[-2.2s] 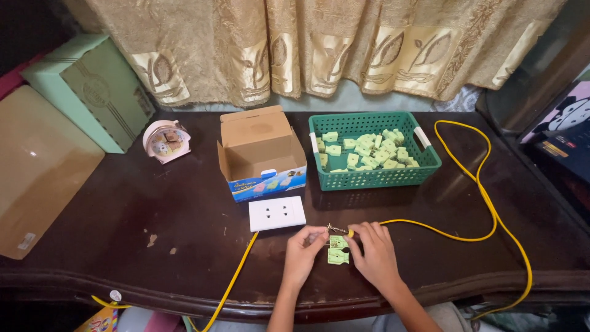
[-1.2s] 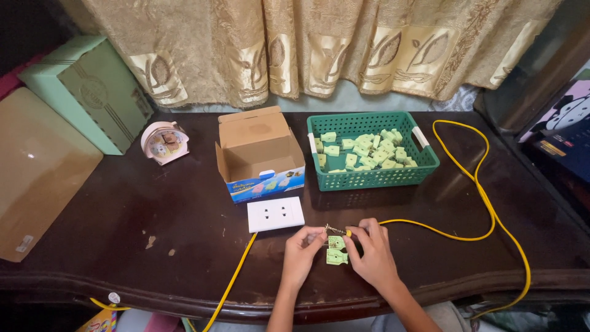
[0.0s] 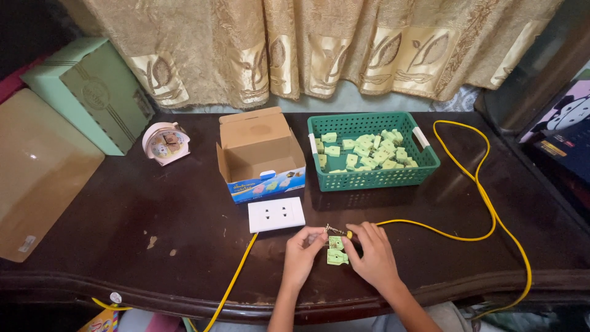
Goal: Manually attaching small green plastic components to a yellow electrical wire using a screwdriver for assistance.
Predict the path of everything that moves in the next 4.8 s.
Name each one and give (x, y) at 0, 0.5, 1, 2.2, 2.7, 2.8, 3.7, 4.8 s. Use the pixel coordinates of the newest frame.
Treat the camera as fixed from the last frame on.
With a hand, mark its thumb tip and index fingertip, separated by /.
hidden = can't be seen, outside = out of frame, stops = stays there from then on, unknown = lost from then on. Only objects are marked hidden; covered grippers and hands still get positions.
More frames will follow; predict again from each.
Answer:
brass plug pin: (326, 228) (327, 228) (328, 229) (315, 230) (314, 237) hidden hidden hidden
brass plug pin: (329, 245) (329, 245) (329, 245) (329, 245) (329, 245) (329, 245) (329, 226) (327, 227)
left hand: (326, 235)/(329, 233) (326, 234)/(329, 233) (327, 235)/(329, 234) (312, 236)/(315, 234) (315, 241)/(314, 233) (327, 247)/(324, 241) (326, 230)/(327, 233) (327, 234)/(327, 232)

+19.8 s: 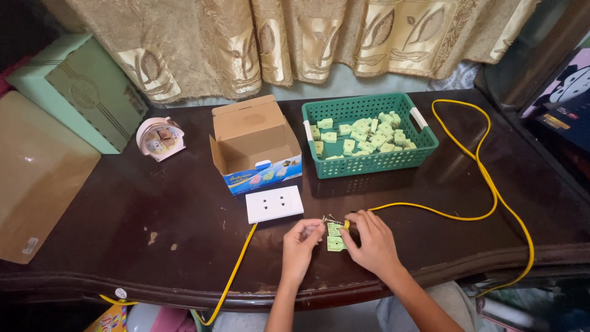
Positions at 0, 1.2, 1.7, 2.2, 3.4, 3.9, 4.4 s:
red and yellow screwdriver: (348, 225) (386, 185) stops
brass plug pin: (324, 219) (263, 236) (261, 247) (306, 253) (320, 217) (320, 220) (319, 225)
left hand: (322, 227)/(323, 224) (265, 248)/(262, 241) (269, 259)/(268, 261) (305, 264)/(304, 256) (320, 222)/(317, 210) (314, 224)/(313, 218) (306, 228)/(304, 230)
right hand: (342, 229)/(348, 220) (280, 274)/(273, 246) (286, 285)/(259, 301) (387, 213)/(383, 203) (351, 221)/(352, 220) (354, 219)/(355, 219) (354, 222)/(355, 223)

